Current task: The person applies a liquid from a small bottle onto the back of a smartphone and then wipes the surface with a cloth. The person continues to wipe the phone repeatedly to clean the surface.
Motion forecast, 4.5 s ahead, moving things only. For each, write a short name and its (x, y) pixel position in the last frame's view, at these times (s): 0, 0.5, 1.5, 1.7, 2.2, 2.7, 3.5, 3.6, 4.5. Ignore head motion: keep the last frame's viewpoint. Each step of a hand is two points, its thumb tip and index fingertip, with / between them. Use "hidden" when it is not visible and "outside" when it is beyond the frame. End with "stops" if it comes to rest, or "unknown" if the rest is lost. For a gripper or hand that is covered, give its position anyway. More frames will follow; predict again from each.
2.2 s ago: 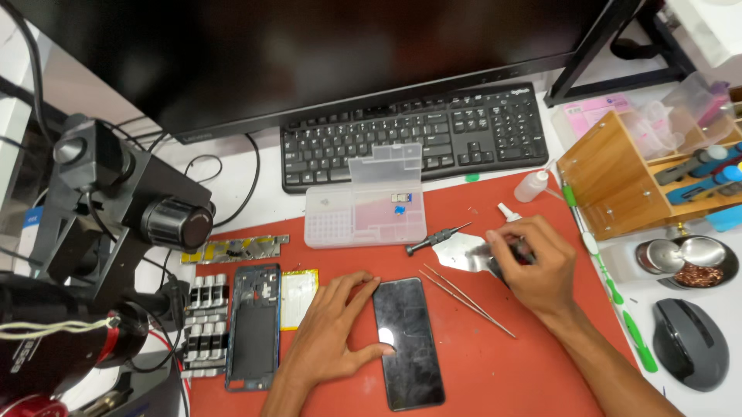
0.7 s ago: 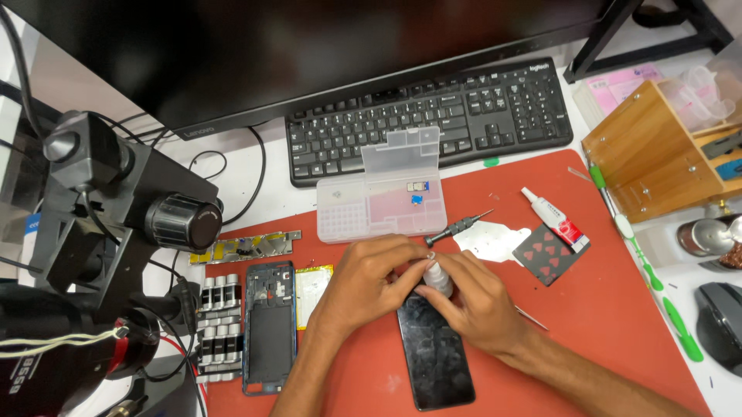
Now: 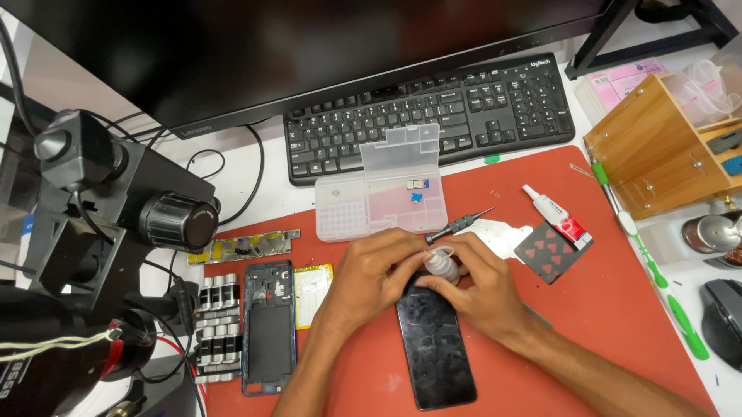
small clear needle-tip bottle: (442, 265) (455, 252) (467, 239) (484, 227) (464, 265) (475, 256) (473, 259) (473, 259) (474, 270)
metal tweezers: (534, 301) (539, 298) (546, 296) (541, 287) (529, 267) (519, 250) stops
left hand: (429, 252)/(435, 252) (432, 250)/(442, 251) (433, 249)/(430, 233) (427, 277)/(413, 263) (424, 327)/(423, 270) (424, 325)/(423, 272) stops
right hand: (420, 275)/(430, 246) (434, 261)/(447, 236) (450, 246)/(461, 222) (467, 232)/(475, 209) (449, 282)/(443, 251) (468, 273)/(458, 252) (468, 271)/(461, 255) (467, 271)/(461, 255) (473, 280)/(455, 264)

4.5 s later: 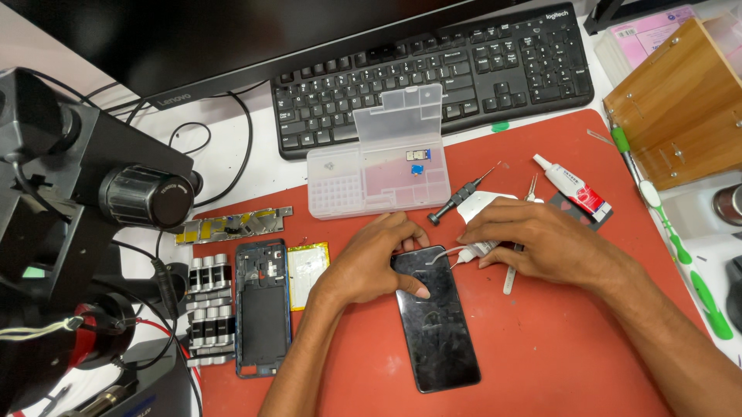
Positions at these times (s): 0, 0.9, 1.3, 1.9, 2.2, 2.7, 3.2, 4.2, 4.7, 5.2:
small clear needle-tip bottle: (480, 248) (491, 272) (491, 276) (496, 279) (493, 316) (503, 316) (502, 317) (455, 230) stops
left hand: (427, 300)/(425, 252) (428, 299)/(424, 253) (429, 299)/(425, 253) (427, 299)/(425, 253) (428, 301)/(425, 254) (429, 300)/(424, 253) (429, 299)/(424, 253) (394, 265)/(397, 245) (391, 281)/(392, 260) (388, 280)/(391, 260)
right hand: (478, 258)/(459, 241) (489, 295)/(467, 275) (488, 297)/(465, 278) (491, 309)/(464, 284) (491, 344)/(466, 325) (504, 329)/(475, 321) (503, 330)/(475, 320) (445, 245)/(433, 222) (450, 248)/(440, 229) (456, 248)/(447, 230)

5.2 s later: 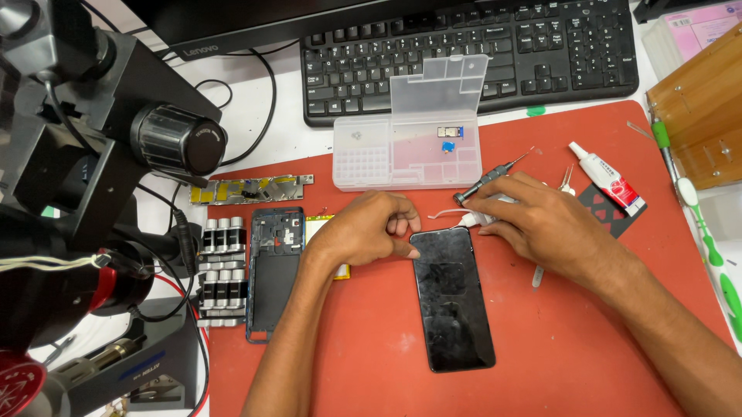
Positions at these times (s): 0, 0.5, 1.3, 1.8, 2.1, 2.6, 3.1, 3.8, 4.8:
small clear needle-tip bottle: (486, 213) (475, 213) (457, 215) (486, 225) (526, 201) (551, 182) (554, 179) (528, 221) (559, 293)
left hand: (407, 258)/(411, 238) (407, 258)/(409, 238) (406, 256)/(402, 241) (406, 257)/(403, 241) (426, 276)/(428, 228) (445, 289)/(478, 279) (459, 280)/(473, 275) (414, 326)/(414, 262) (432, 331)/(427, 262)
right hand: (482, 230)/(475, 212) (471, 225)/(457, 201) (454, 229)/(438, 207) (475, 244)/(468, 209) (527, 207)/(525, 177) (550, 184)/(548, 160) (555, 180)/(550, 159) (522, 236)/(513, 206) (532, 303)/(529, 286)

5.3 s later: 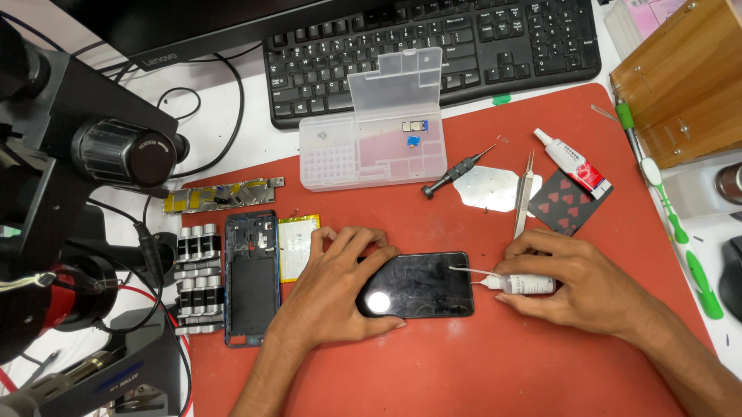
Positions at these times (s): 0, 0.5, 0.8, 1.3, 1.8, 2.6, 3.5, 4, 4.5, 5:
small clear needle-tip bottle: (524, 283) (526, 280) (528, 271) (547, 253) (548, 253) (524, 259) (518, 262) (516, 284) stops
black smartphone screen: (412, 285) (413, 285) (414, 286) (422, 283) (426, 267) (427, 286) stops
left hand: (404, 327)/(394, 258) (405, 329)/(397, 256) (420, 324)/(416, 258) (434, 318)/(407, 264) (447, 294)/(406, 245) (467, 279)/(405, 269) (408, 238)/(390, 256) (407, 235)/(384, 260) stops
right hand: (499, 293)/(496, 279) (501, 293)/(496, 273) (502, 288)/(502, 259) (523, 270)/(530, 234) (524, 271)/(532, 235) (496, 265)/(503, 239) (493, 266)/(495, 246) (486, 297)/(489, 274) stops

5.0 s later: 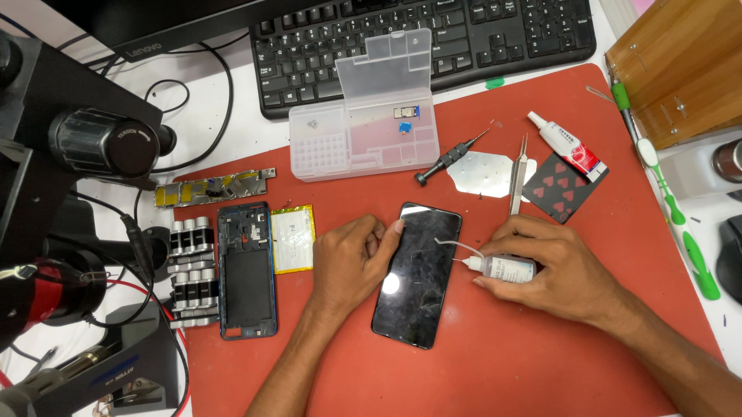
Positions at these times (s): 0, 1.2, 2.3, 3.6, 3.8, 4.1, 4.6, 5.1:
small clear needle-tip bottle: (504, 269) (497, 294) (489, 316) (477, 341) (477, 341) (477, 342) (490, 315) (514, 206)
left hand: (399, 223)/(377, 249) (399, 225)/(376, 249) (400, 226)/(375, 249) (401, 226)/(375, 248) (401, 227)/(376, 247) (401, 226)/(375, 248) (400, 226)/(375, 248) (380, 215)/(377, 206)
right hand: (475, 280)/(478, 259) (472, 309)/(470, 288) (463, 336)/(464, 317) (450, 358)/(448, 341) (450, 356)/(445, 343) (451, 357)/(447, 341) (471, 338)/(461, 309) (510, 221)/(520, 187)

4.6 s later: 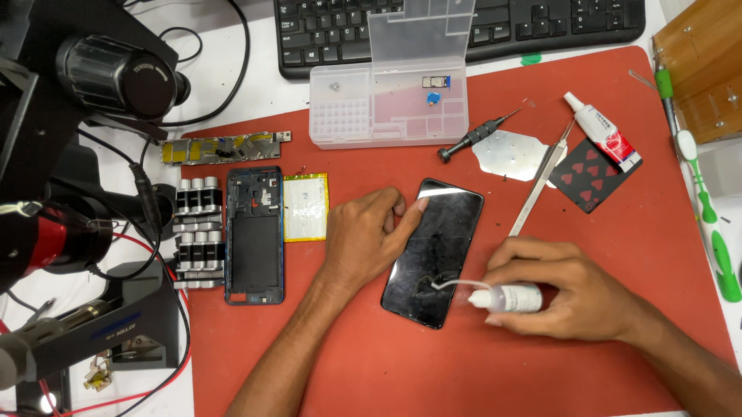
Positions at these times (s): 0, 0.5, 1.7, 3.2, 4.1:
small clear needle-tip bottle: (510, 299) (545, 189) (493, 148) (486, 156) (480, 158)
left hand: (421, 201)/(392, 222) (404, 187)/(400, 177) (428, 100)/(445, 85) (456, 124)/(465, 130) (449, 125)/(458, 129)
right hand: (487, 320)/(480, 290) (539, 204)/(554, 169) (511, 139)/(464, 121) (477, 154)/(457, 138) (471, 157)/(453, 140)

